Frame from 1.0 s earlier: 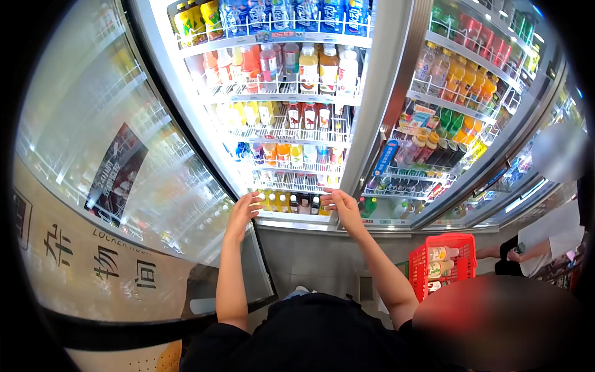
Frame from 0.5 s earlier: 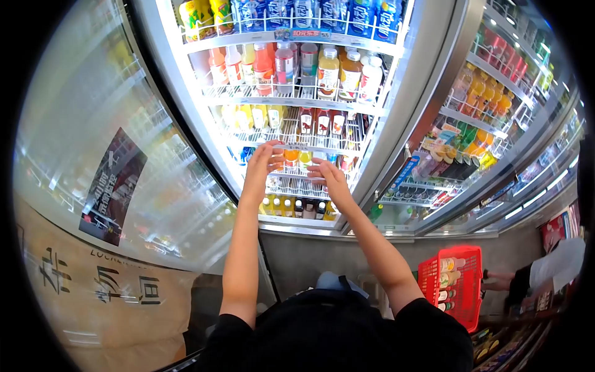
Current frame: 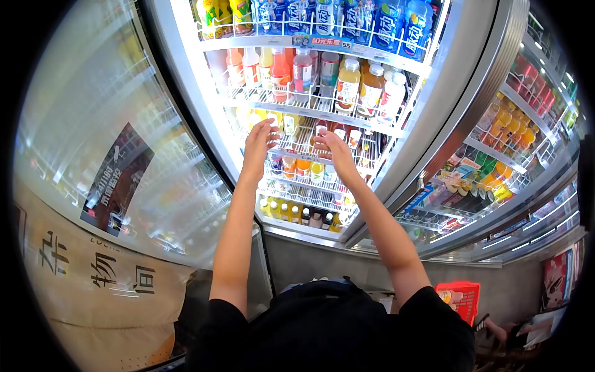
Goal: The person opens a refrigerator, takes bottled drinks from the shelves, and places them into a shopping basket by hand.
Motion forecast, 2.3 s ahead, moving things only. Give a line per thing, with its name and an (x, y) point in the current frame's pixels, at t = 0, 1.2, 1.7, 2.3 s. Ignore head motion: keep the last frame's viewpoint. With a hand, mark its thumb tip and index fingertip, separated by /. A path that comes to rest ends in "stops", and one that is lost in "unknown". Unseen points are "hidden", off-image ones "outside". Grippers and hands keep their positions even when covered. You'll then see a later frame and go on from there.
left hand: (267, 127)/(274, 122) (259, 60)/(267, 65) (265, 73)/(270, 68) (258, 77)/(259, 63)
right hand: (329, 136)/(319, 133) (285, 78)/(286, 71) (287, 83)/(285, 72) (281, 84)/(283, 67)

